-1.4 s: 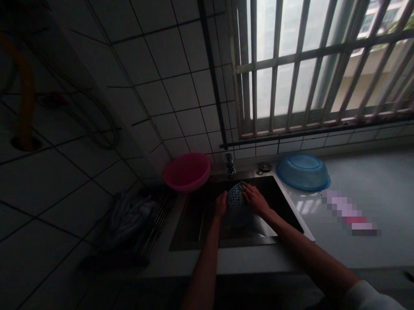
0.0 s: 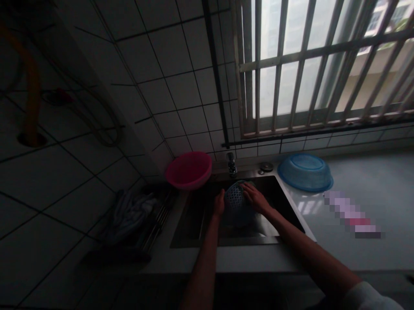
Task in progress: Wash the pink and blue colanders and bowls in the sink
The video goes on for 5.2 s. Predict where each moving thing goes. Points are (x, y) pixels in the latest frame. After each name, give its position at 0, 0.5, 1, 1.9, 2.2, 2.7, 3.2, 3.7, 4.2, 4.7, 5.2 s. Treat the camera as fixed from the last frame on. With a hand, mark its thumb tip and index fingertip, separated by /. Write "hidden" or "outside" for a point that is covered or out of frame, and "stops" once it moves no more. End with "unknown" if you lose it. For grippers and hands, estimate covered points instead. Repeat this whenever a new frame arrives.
green scouring sponge: (243, 188) (243, 186) (232, 195) (237, 190) (238, 189) (243, 188) (244, 189) (245, 189) (244, 188) (238, 189) (238, 189)
right hand: (242, 195)/(237, 187) (244, 195)/(239, 186) (237, 203)/(228, 198) (239, 198)/(234, 190) (242, 195)/(235, 187) (243, 193)/(239, 184) (245, 191)/(242, 183) (243, 194)/(239, 185) (242, 194)/(239, 186) (238, 199)/(232, 191) (239, 199)/(233, 191)

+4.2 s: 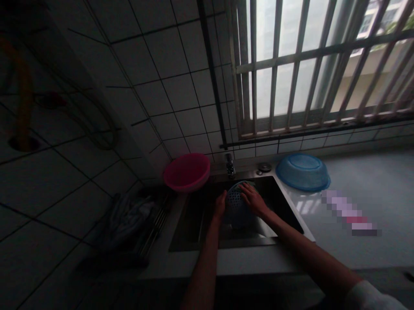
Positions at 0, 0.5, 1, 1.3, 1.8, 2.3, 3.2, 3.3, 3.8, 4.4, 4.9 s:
green scouring sponge: (244, 189) (237, 190) (238, 190) (242, 189) (244, 190) (245, 189) (244, 189) (241, 188) (235, 192) (235, 193) (243, 190)
right hand: (242, 195)/(238, 187) (238, 200)/(232, 192) (239, 200)/(232, 192) (243, 194)/(240, 185) (244, 194)/(241, 185) (243, 193)/(240, 184) (242, 192)/(239, 184) (240, 196)/(235, 187) (236, 203)/(230, 195) (239, 200)/(234, 188) (242, 195)/(238, 186)

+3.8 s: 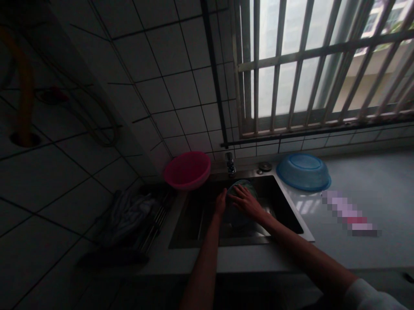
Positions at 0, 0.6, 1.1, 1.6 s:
right hand: (235, 202)/(229, 194) (239, 199)/(234, 187) (241, 194)/(238, 185) (241, 194)/(238, 186)

